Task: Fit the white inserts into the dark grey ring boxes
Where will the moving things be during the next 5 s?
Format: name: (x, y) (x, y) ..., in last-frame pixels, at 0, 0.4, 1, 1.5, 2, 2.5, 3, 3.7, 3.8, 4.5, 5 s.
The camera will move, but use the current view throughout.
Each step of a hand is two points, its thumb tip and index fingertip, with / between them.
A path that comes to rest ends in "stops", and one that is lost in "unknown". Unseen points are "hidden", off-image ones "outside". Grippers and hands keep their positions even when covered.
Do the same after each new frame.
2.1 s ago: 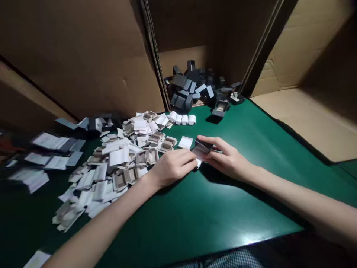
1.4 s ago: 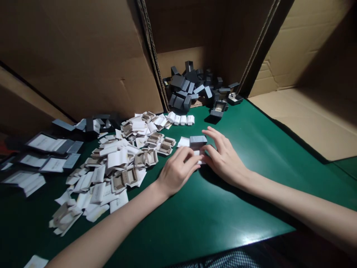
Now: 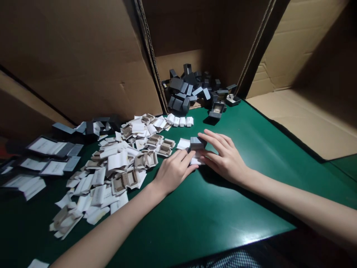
dark grey ring box: (197, 148) (198, 148) (197, 149) (196, 149) (197, 150) (198, 149) (200, 149) (201, 158) (201, 160) (204, 173) (202, 171)
white ring cushion insert: (197, 159) (200, 159) (198, 158) (197, 159) (197, 159) (196, 158) (198, 160) (200, 169) (200, 172) (203, 185) (201, 182)
left hand: (197, 164)/(196, 153) (196, 168)/(201, 159) (197, 173)/(201, 160) (192, 168)/(198, 161) (192, 166)/(198, 162) (191, 166)/(196, 163) (193, 166)/(197, 165) (195, 176)/(201, 164) (199, 179)/(202, 165) (202, 192)/(205, 176) (201, 190)/(204, 174)
right hand: (203, 157)/(204, 158) (206, 157)/(202, 156) (210, 154)/(200, 153) (218, 152)/(203, 153) (213, 155)/(203, 153) (201, 156)/(200, 150) (201, 154)/(202, 153) (216, 143)/(217, 134) (217, 136)/(216, 130) (161, 136)/(152, 129) (168, 129)/(164, 129)

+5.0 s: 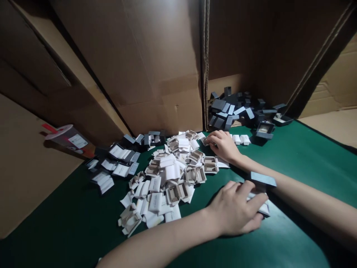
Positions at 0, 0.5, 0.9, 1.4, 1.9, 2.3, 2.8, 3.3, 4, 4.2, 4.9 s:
dark grey ring box: (261, 193) (262, 192) (262, 192) (262, 192) (253, 186) (252, 182) (251, 182) (254, 183) (246, 183) (242, 186) (243, 191)
white ring cushion insert: (262, 206) (262, 206) (262, 205) (262, 205) (253, 193) (252, 184) (255, 183) (259, 186) (247, 186) (243, 190) (245, 195)
white lid liner insert: hidden hidden hidden (205, 142) (217, 143) (256, 154) (252, 165) (244, 169) (241, 171) (241, 174) (239, 177)
white ring cushion insert: (210, 162) (210, 162) (210, 162) (210, 162) (210, 162) (210, 162) (210, 162) (210, 162) (224, 156) (229, 159) (229, 159)
left hand: (263, 216)/(265, 197) (262, 215)/(266, 197) (261, 215)/(265, 197) (263, 215)/(267, 197) (249, 205)/(258, 187) (243, 197)/(253, 180) (252, 194)/(256, 188) (260, 200)/(259, 189) (236, 175)/(235, 160) (236, 176)/(235, 162) (233, 177)/(238, 167)
right hand: (213, 143)/(208, 143) (206, 147)/(199, 141) (206, 144)/(204, 141) (209, 143)/(206, 142) (217, 142)/(213, 141) (262, 153)/(261, 150) (258, 162)/(258, 162) (248, 166)/(245, 162) (244, 175)/(240, 166) (243, 178)/(239, 169) (245, 184)/(242, 173)

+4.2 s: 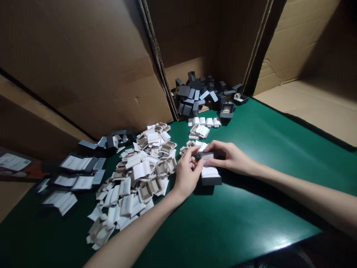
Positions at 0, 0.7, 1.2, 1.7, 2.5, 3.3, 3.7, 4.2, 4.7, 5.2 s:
dark grey ring box: (209, 169) (209, 174) (212, 175) (213, 176) (121, 137) hidden hidden hidden hidden hidden
white ring cushion insert: (210, 173) (211, 177) (215, 180) (215, 179) (124, 141) hidden hidden hidden hidden hidden
white lid liner insert: (207, 158) (205, 162) hidden hidden (112, 128) hidden hidden hidden hidden hidden
dark grey ring box: (227, 110) (227, 110) (227, 110) (227, 110) (227, 110) (227, 110) (227, 110) (231, 119) (222, 134) (211, 147)
white lid liner insert: hidden hidden hidden hidden hidden hidden hidden (141, 160) (143, 149) (148, 155)
left hand: (203, 161)/(201, 148) (201, 163)/(204, 153) (205, 165)/(207, 155) (205, 166)/(206, 154) (112, 129)/(109, 121) (96, 136)/(101, 129) (135, 159)/(138, 148) (145, 172)/(151, 158) (149, 156)/(151, 145) (160, 162)/(156, 157)
right hand: (207, 162)/(205, 154) (211, 167)/(207, 158) (211, 161)/(208, 159) (211, 166)/(207, 159) (212, 158)/(207, 155) (210, 165)/(204, 161) (226, 130)/(223, 122) (227, 131)/(224, 127) (219, 145)/(226, 148) (215, 161)/(219, 163)

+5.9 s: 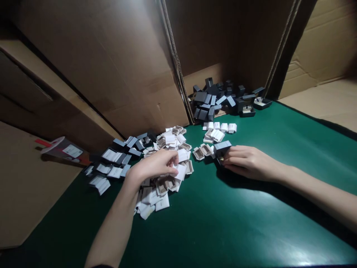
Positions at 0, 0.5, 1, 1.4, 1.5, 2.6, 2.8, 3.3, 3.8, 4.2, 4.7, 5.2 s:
dark grey ring box: (223, 151) (218, 157) (217, 151) (219, 157) (221, 158) (221, 156) (223, 156) (217, 155) (221, 157) (231, 149) stops
white lid liner insert: (182, 156) (213, 156) (221, 155) (221, 155) (221, 158) (220, 159) (222, 158) (217, 156) (220, 159) (229, 150) (232, 149) hidden
white ring cushion insert: (206, 150) (206, 150) (206, 150) (206, 150) (206, 150) (206, 150) (206, 150) (206, 150) (206, 150) (206, 150) (205, 149) (205, 158)
left hand: (179, 172)/(176, 168) (211, 160)/(211, 158) (215, 163)/(214, 157) (218, 173)/(218, 168) (220, 175)/(219, 169) (222, 177)/(222, 172) (222, 177)/(223, 172) (221, 175)/(221, 171) (223, 178)/(222, 177) (216, 170)/(222, 163) (193, 162)/(210, 148) (203, 164)/(213, 146)
right hand: (228, 167)/(225, 168) (227, 171)/(217, 157) (228, 152)/(227, 153) (229, 152)/(227, 153) (228, 156)/(227, 157) (228, 162)/(236, 168) (225, 165)/(228, 168) (225, 161)/(219, 160) (226, 161)/(224, 161) (234, 153)/(233, 152) (233, 152)/(230, 153) (231, 155)/(226, 155)

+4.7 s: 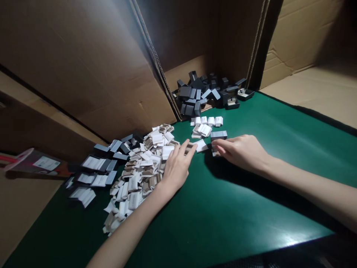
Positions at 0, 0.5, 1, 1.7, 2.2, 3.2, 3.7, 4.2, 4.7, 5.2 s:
dark grey ring box: (219, 144) (218, 145) (218, 148) (218, 144) (216, 144) (209, 156) stops
white ring cushion insert: (191, 147) (191, 157) (200, 155) (222, 150) (218, 151) (204, 162) (204, 161) (204, 161) (206, 163) (206, 162)
left hand: (181, 161)/(197, 145) (192, 162)/(199, 143) (208, 163)/(200, 145) (213, 175)/(217, 162) (212, 175)/(217, 162) (204, 168)/(204, 164) (203, 169)/(203, 170) (205, 168)/(206, 170) (206, 171)/(210, 172) (206, 171)/(209, 174)
right hand: (219, 146)/(217, 147) (217, 150)/(212, 151) (210, 164)/(206, 154) (229, 151)/(221, 150) (222, 156)/(218, 151) (212, 161)/(209, 160) (211, 162)/(210, 160) (210, 162)/(211, 162) (213, 164)/(216, 166) (211, 165)/(213, 166)

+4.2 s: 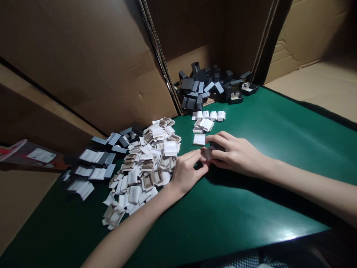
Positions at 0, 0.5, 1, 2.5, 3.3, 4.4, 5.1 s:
white ring cushion insert: (206, 155) (209, 157) (209, 156) (211, 161) stops
left hand: (206, 163)/(208, 164) (208, 166)/(212, 167) (208, 165)/(211, 168) (207, 159)/(205, 155) (206, 159)/(205, 155) (216, 166)/(206, 157) (215, 168)/(207, 155)
right hand: (212, 157)/(213, 157) (216, 159)/(218, 160) (213, 159)/(215, 160) (211, 154)/(214, 152) (213, 151)/(211, 151) (214, 143)/(211, 146) (216, 156)/(215, 157)

